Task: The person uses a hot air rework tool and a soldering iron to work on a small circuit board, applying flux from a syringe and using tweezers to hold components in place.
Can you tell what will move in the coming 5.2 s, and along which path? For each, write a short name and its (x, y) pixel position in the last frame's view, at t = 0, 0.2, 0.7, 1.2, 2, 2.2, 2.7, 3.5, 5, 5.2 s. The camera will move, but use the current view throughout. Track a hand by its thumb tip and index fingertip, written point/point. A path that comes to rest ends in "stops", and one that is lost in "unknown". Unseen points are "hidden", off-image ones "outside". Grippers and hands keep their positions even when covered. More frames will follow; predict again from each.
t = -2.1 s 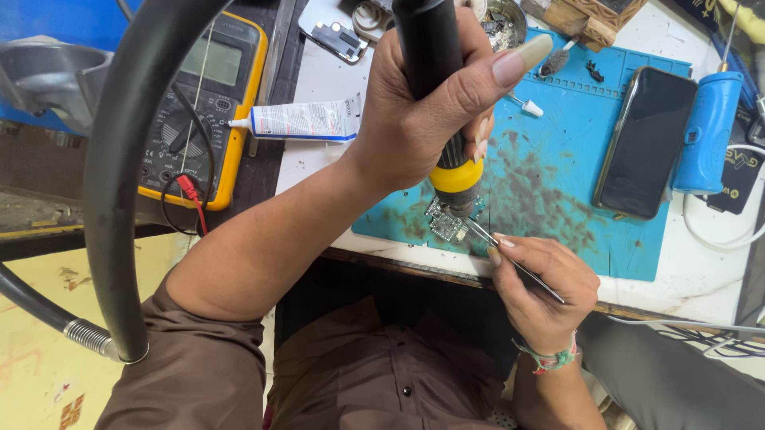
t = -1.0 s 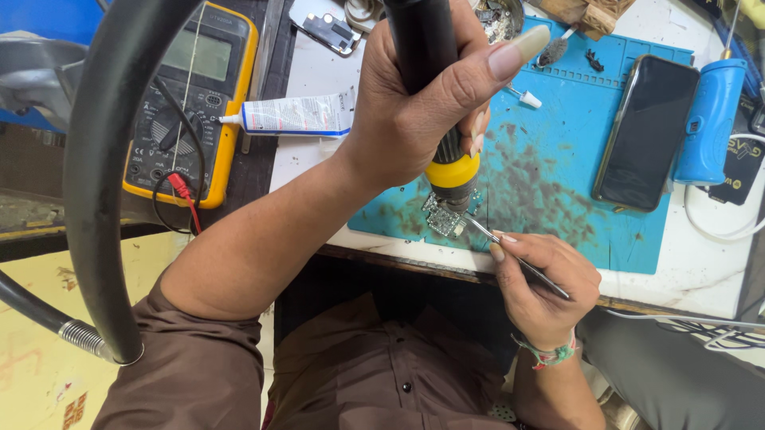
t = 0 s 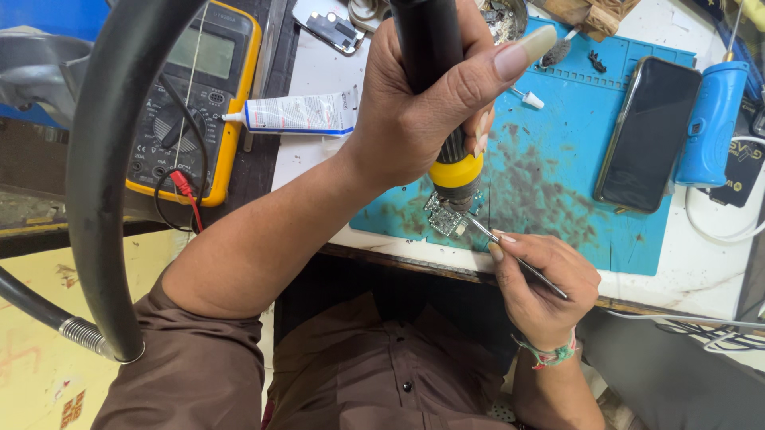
black and yellow hot air gun: (443, 115) (443, 114) (444, 114) (442, 112) (444, 111) (443, 111) (446, 111) (442, 110) (421, 103) (420, 101)
left hand: (506, 66)/(483, 88) (502, 65)/(483, 88) (502, 61)/(480, 93) (503, 63)/(482, 87) (505, 60)/(486, 89) (502, 60)/(484, 89) (506, 60)/(483, 86) (502, 61)/(471, 89) (464, 35)/(474, 62) (463, 31)/(474, 65)

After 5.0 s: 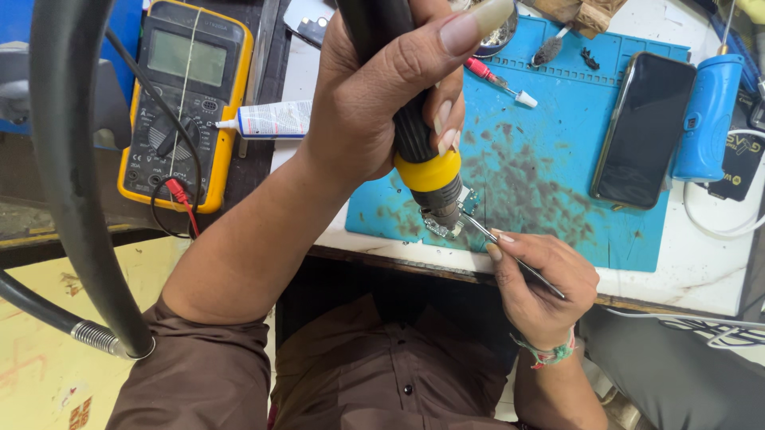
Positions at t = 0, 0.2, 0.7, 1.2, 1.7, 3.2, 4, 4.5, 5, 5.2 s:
black and yellow hot air gun: (406, 105) (405, 103) (409, 105) (407, 103) (431, 115) stops
left hand: (446, 35)/(458, 62) (445, 32)/(459, 65) (450, 36)/(454, 73) (450, 34)/(452, 73) (502, 73)/(465, 98) (502, 80)/(473, 106) (505, 82)/(487, 106) stops

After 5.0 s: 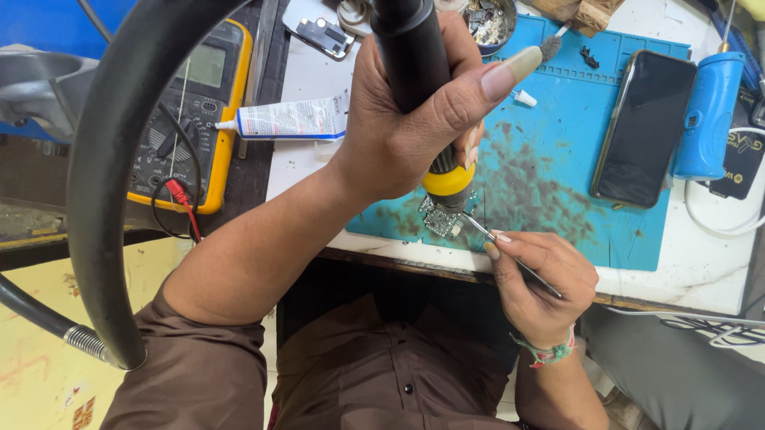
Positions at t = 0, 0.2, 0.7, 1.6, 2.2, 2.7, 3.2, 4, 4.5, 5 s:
black and yellow hot air gun: (430, 116) (430, 116) (429, 117) (433, 121) (433, 121) (433, 124) (435, 125) (435, 126) (441, 134) (442, 140)
left hand: (503, 84)/(486, 110) (503, 84)/(486, 108) (499, 84)/(484, 107) (508, 88)/(490, 114) (507, 90)/(485, 113) (512, 96)/(483, 119) (513, 97)/(479, 125) (510, 98)/(476, 127) (524, 122)/(480, 139) (530, 132)/(477, 150)

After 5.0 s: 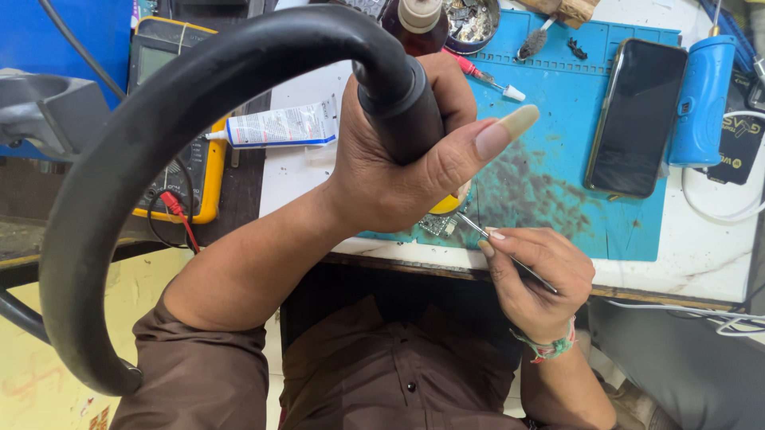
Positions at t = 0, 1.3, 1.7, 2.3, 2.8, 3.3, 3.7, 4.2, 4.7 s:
black and yellow hot air gun: (417, 145) (414, 145) (410, 146) (118, 324) outside outside (30, 144) (74, 170) (74, 170)
left hand: (501, 134)/(452, 153) (494, 132)/(454, 147) (486, 133)/(447, 149) (42, 375)/(105, 280) outside outside (26, 203)/(57, 158) (128, 255)/(114, 228) (228, 267)/(149, 261)

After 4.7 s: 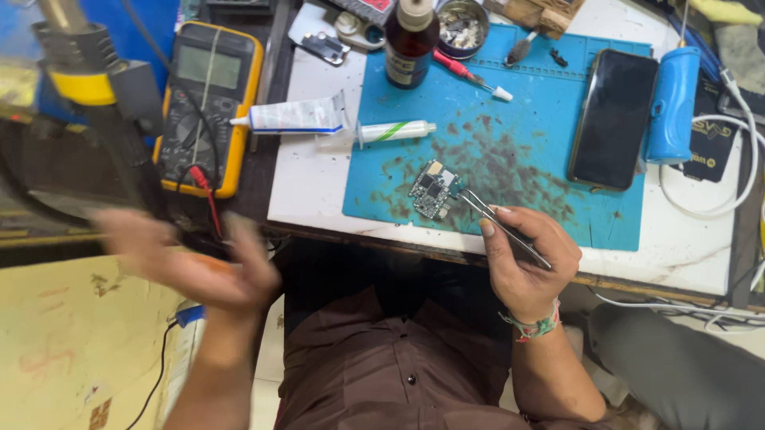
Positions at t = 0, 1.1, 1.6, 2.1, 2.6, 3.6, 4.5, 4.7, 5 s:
small circuit board: (435, 190) (436, 173) stops
left hand: (246, 228)/(180, 209) (428, 217)/(420, 158) (426, 221)/(419, 167) stops
right hand: (488, 220)/(503, 210) (488, 213)/(497, 205) (484, 223)/(494, 212) (483, 225)/(492, 214) (480, 224)/(488, 213) stops

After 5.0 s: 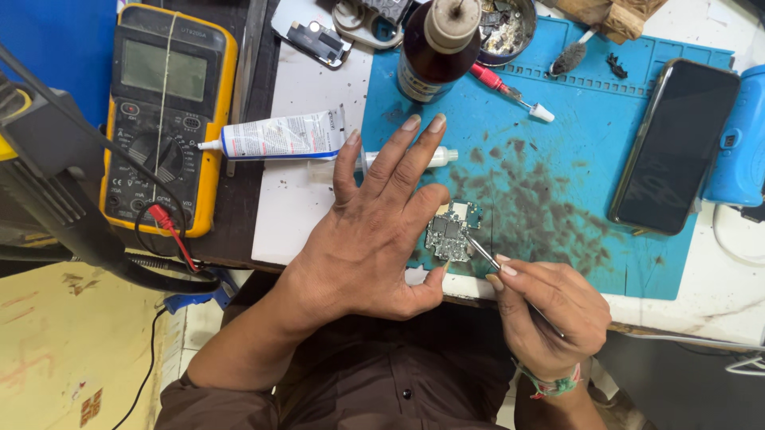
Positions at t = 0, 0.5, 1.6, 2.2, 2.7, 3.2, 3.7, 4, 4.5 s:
curved metal tweezers: (514, 284) (596, 273) (605, 268) (571, 267) (563, 272) (560, 275) (554, 279) (565, 276) (562, 272)
small circuit board: (453, 231) (456, 236) (490, 254) (496, 249) stops
white flux syringe with green stripe: (382, 160) (382, 160) (382, 160) (419, 184) (433, 214) (432, 213) (432, 218) (423, 200) (382, 141)
left hand: (438, 270)/(434, 205) (445, 272)/(423, 206) (461, 271)/(458, 208) (420, 199)/(416, 167) (431, 226)/(438, 201) (426, 224)/(440, 207) (415, 220)/(439, 213) (403, 208)/(425, 192) (404, 197)/(407, 167)
right hand: (494, 271)/(507, 265) (606, 277)/(597, 260) (609, 267)/(602, 246) (552, 265)/(574, 253) (541, 266)/(558, 259) (538, 267)/(555, 264) (533, 270)/(544, 268) (543, 270)/(561, 265) (538, 264)/(559, 254)

